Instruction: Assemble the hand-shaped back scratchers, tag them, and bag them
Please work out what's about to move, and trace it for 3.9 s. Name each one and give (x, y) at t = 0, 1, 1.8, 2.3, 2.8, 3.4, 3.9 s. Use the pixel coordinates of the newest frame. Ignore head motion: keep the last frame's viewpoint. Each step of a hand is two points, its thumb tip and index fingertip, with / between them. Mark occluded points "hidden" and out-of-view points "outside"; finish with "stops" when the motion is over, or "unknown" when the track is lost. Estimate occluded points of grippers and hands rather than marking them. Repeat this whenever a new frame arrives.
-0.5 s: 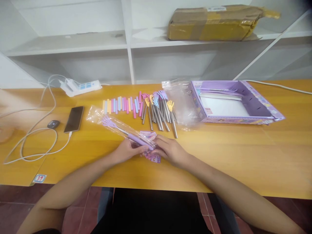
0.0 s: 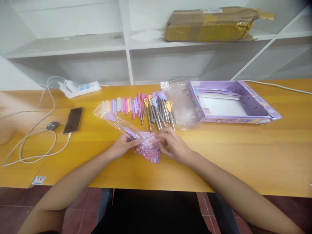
purple hand-shaped back scratcher: (125, 130) (133, 135) (135, 137) (138, 137) (140, 136) (150, 157) (151, 178)
long clear plastic bag: (122, 128) (127, 129) (131, 132) (135, 131) (137, 131) (150, 152) (151, 175)
left hand: (142, 140)/(139, 148) (152, 156)/(150, 154) (151, 159)/(152, 157) (151, 160)/(151, 156) (149, 160)/(150, 155) (151, 187)/(154, 182) (146, 144)/(143, 145)
right hand: (159, 142)/(153, 138) (152, 151)/(152, 148) (150, 154)/(157, 158) (150, 155)/(151, 163) (152, 156)/(153, 165) (157, 143)/(152, 146) (149, 165)/(153, 170)

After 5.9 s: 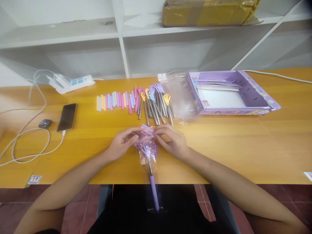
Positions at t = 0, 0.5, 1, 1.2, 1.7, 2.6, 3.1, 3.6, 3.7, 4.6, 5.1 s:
pink printed label card: (146, 133) (148, 132) (149, 133) (150, 133) (149, 132) (150, 134) (149, 138) (149, 138) (150, 139) (148, 140) (146, 141)
left hand: (139, 137)/(144, 131) (135, 137)/(144, 129) (133, 136)/(147, 129) (132, 136)/(146, 130) (131, 134)/(146, 130) (131, 134)/(147, 128) (132, 134)/(147, 128) (131, 133)/(146, 127) (131, 134)/(145, 129) (143, 142)/(145, 138) (144, 141)/(144, 137)
right hand: (156, 135)/(153, 135) (159, 131)/(154, 131) (159, 130)/(156, 132) (159, 130)/(157, 131) (156, 131)/(156, 130) (157, 133)/(149, 129) (156, 138)/(151, 135) (158, 136)/(149, 134) (159, 135)/(150, 135) (158, 146)/(148, 146) (157, 146)/(149, 148)

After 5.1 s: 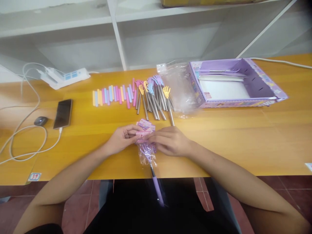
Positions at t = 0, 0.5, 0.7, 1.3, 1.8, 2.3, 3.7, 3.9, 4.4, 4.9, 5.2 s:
purple hand-shaped back scratcher: (153, 174) (153, 174) (154, 173) (264, 17) (209, 91) (203, 89) hidden hidden hidden hidden hidden
long clear plastic bag: (151, 168) (151, 168) (151, 167) outside (207, 88) (201, 86) (204, 83) stops
pink printed label card: (143, 136) (143, 136) (143, 136) outside (195, 64) (195, 64) (200, 62) stops
yellow-headed telescopic back scratcher: (170, 105) (170, 105) (170, 105) (170, 105) (170, 105) (170, 105) (193, 126) (195, 144) (195, 140) (193, 146) (197, 144)
yellow handle sleeve: (94, 98) (94, 98) (94, 98) (94, 98) (94, 98) (94, 98) (117, 133) (135, 142) (146, 144) (144, 147) (146, 147)
left hand: (142, 137)/(143, 132) (141, 138)/(142, 132) (140, 137)/(141, 130) (131, 127)/(138, 123) (134, 128)/(139, 126) (135, 127)/(138, 125) (110, 135)/(109, 140) (128, 148)/(131, 148) (137, 148)/(143, 144) stops
right hand: (156, 141)/(148, 143) (153, 142)/(154, 145) (147, 163)/(155, 161) outside/(268, 14) (197, 82)/(199, 79) (201, 77)/(201, 76) (186, 122)/(176, 130) (195, 135)/(181, 141) (201, 131)/(186, 138) (202, 135)/(185, 144) (207, 133)/(191, 143)

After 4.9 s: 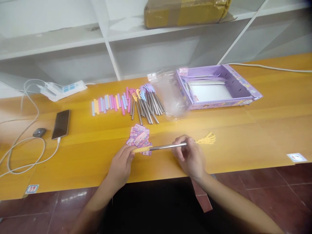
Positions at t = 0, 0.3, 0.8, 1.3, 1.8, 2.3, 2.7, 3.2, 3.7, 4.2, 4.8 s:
yellow-headed telescopic back scratcher: (180, 145) (184, 143) (181, 143) (177, 144) (178, 139) (176, 138) (179, 146) (173, 148) (164, 152) (161, 152) (160, 152)
yellow handle sleeve: (139, 150) (141, 150) (141, 151) (139, 151) (138, 150) (137, 150) (139, 154) (137, 155) stops
left hand: (133, 153)/(139, 149) (131, 153)/(137, 150) (132, 153)/(137, 149) (130, 153)/(136, 150) (130, 154)/(136, 149) (132, 154)/(134, 149) (136, 157)/(136, 154) (135, 157)/(137, 155) stops
right hand: (189, 135)/(176, 144) (192, 133)/(180, 143) (188, 134)/(176, 143) (182, 136)/(173, 146) (189, 130)/(177, 137) (192, 129)/(192, 131) (195, 130)/(196, 142) (183, 135)/(187, 145) (172, 141)/(175, 151) (168, 141)/(172, 151) (165, 144)/(167, 147)

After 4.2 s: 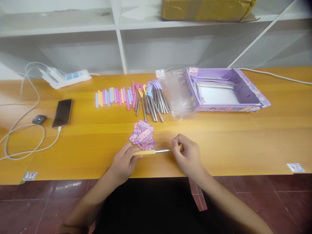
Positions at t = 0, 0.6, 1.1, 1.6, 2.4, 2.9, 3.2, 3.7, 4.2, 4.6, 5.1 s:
yellow-headed telescopic back scratcher: (165, 150) (163, 150) (156, 150) (164, 139) (171, 136) (167, 135) (157, 140) (151, 147) (151, 149) (151, 150) (155, 145)
yellow handle sleeve: (144, 153) (144, 153) (137, 154) (120, 141) (88, 140) (89, 139) (122, 144) (140, 147) (138, 150) (139, 149) (121, 147)
left hand: (140, 155)/(141, 152) (140, 155)/(140, 153) (131, 153)/(137, 147) (109, 143)/(116, 139) (80, 143)/(85, 136) (78, 144)/(88, 138) (110, 151)/(121, 143) (134, 151)/(141, 145) (136, 151)/(140, 147) (135, 151)/(141, 146) (111, 148)/(116, 145)
right hand: (173, 140)/(176, 150) (169, 143)/(171, 146) (174, 147)/(165, 143) (207, 136)/(201, 136) (250, 132)/(248, 132) (240, 131)/(238, 131) (191, 142)/(185, 139) (163, 148)/(160, 148) (161, 150)/(160, 150) (162, 150)/(160, 148) (194, 143)/(188, 142)

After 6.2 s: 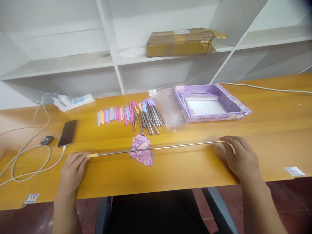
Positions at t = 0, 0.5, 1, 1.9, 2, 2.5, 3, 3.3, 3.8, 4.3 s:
yellow-headed telescopic back scratcher: (158, 148) (165, 152) (154, 163) (153, 163) (154, 162) (162, 150) (163, 149) (162, 148) (163, 143) (149, 153)
yellow handle sleeve: (91, 155) (103, 161) (139, 164) (140, 164) (138, 163) (88, 159) (92, 158) (95, 156) (101, 155) (135, 156)
left hand: (87, 158)/(91, 154) (97, 164)/(105, 160) (134, 164)/(138, 161) (136, 164)/(139, 162) (131, 163)/(133, 161) (84, 161)/(87, 157) (88, 160)/(91, 156) (92, 159)/(94, 155) (99, 158)/(104, 154) (132, 158)/(135, 153)
right hand: (224, 142)/(220, 140) (230, 144)/(222, 143) (166, 162)/(162, 161) (165, 162)/(160, 163) (174, 159)/(166, 159) (232, 142)/(227, 141) (233, 142)/(231, 139) (228, 142)/(227, 140) (227, 134)/(216, 131) (168, 153)/(159, 152)

